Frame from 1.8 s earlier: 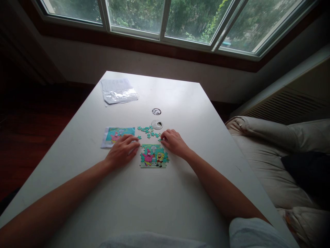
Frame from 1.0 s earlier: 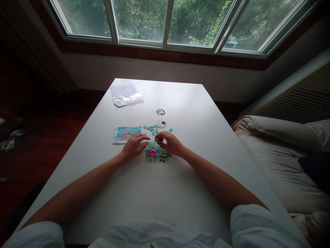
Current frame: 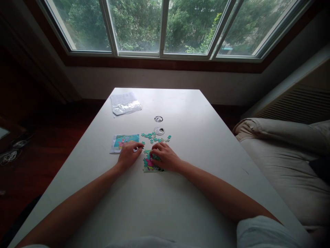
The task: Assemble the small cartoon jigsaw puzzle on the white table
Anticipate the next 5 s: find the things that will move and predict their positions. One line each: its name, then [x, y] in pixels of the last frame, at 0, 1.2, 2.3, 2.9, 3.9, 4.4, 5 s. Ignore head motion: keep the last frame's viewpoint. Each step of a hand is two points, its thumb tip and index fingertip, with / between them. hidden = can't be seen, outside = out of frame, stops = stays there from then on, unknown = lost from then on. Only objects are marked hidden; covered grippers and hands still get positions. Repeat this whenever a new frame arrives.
left hand: [141, 147]/[144, 147] [141, 149]/[143, 150] [142, 156]/[146, 155] [142, 155]/[147, 154] stops
right hand: [152, 161]/[151, 155] [151, 161]/[149, 156] [152, 160]/[151, 156] [171, 136]/[170, 137] [168, 146]/[166, 147] [168, 142]/[167, 143] [167, 142]/[166, 143]

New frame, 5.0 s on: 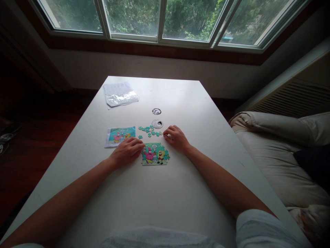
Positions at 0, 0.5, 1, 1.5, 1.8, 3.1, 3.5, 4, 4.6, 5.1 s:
green jigsaw piece: hidden [168, 130] [168, 130] [166, 132] [167, 133] [148, 146] [148, 149] [163, 150] [168, 157] [166, 159]
left hand: [140, 150]/[146, 148] [141, 149]/[145, 148] [138, 146]/[143, 143] [139, 147]/[144, 143] [139, 147]/[144, 143] [145, 150]/[146, 149] [145, 151]/[145, 151] [153, 174]/[160, 168] [156, 180]/[163, 168] [157, 180]/[163, 167]
right hand: [166, 135]/[164, 137] [174, 130]/[170, 129] [170, 132]/[167, 130] [166, 134]/[165, 132] [166, 134]/[165, 133] [151, 148]/[151, 146] [150, 151]/[152, 151] [164, 152]/[165, 153] [170, 159]/[171, 160] [169, 159]/[170, 160]

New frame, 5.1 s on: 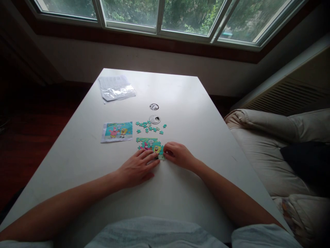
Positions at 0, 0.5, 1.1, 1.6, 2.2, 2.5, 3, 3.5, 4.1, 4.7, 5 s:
right hand: [166, 154]/[167, 155] [163, 157]/[163, 154] [163, 158]/[163, 155] [162, 155]/[163, 156] [161, 152]/[162, 153] [159, 139]/[159, 141] [147, 132]/[146, 128] [147, 131]/[145, 127] [148, 132]/[144, 129] [150, 133]/[147, 131] [147, 130]/[144, 126]

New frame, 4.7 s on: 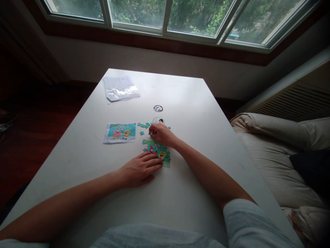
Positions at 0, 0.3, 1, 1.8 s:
teal jigsaw piece: [150, 130] [149, 127] [146, 138] [147, 135]
right hand: [153, 135]/[150, 134] [151, 132]/[148, 128] [147, 140]/[147, 138] [149, 138]/[147, 135]

